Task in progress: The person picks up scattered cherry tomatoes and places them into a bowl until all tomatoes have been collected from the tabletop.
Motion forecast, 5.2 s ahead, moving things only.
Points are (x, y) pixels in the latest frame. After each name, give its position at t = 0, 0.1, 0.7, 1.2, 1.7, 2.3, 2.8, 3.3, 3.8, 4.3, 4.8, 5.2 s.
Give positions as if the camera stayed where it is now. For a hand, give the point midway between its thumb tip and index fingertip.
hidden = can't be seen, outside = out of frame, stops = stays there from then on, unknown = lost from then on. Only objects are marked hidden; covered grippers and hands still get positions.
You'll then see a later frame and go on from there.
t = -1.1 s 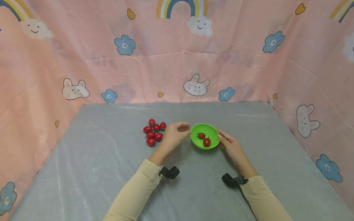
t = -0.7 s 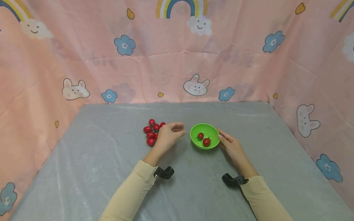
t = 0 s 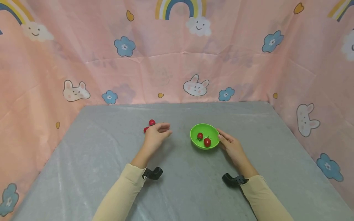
left hand: (177, 128) (174, 129) (164, 130) (157, 130) (154, 132) (155, 135) (156, 136) (157, 138) (157, 138) stops

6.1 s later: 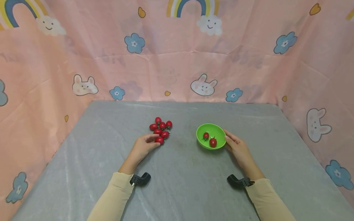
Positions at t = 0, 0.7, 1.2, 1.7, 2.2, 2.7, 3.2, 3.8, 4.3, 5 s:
red cherry tomato: (159, 141) (158, 139) (158, 137) (158, 135) (163, 131) (168, 130) (177, 131) (185, 130) (189, 129) (195, 126)
left hand: (165, 139) (164, 138) (163, 136) (164, 133) (169, 130) (174, 129) (182, 130) (189, 129) (194, 128) (200, 126)

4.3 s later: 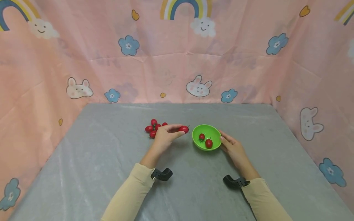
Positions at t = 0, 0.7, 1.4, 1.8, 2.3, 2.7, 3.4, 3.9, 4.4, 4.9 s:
red cherry tomato: (184, 130) (190, 127) (197, 128) (199, 126) (202, 129) (204, 135) (203, 138) (203, 141) stops
left hand: (189, 129) (195, 127) (202, 127) (204, 125) (207, 129) (210, 134) (210, 138) (209, 140) stops

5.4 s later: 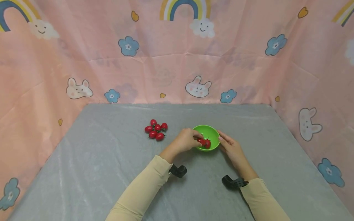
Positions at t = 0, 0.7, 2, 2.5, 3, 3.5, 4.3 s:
left hand: (208, 142) (207, 137) (183, 129) (175, 129) (168, 131) (167, 132) (168, 134)

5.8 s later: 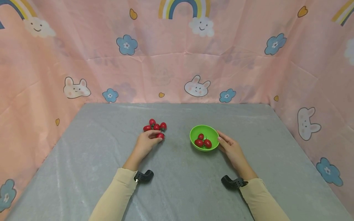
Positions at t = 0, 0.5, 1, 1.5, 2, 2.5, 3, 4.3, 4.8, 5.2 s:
red cherry tomato: (160, 137) (165, 133) (172, 131) (179, 129) (185, 129) (193, 131) (202, 133) (206, 135) (208, 138) (208, 140)
left hand: (167, 135) (171, 132) (179, 130) (185, 128) (192, 128) (200, 130) (208, 132) (213, 134) (214, 137) (215, 139)

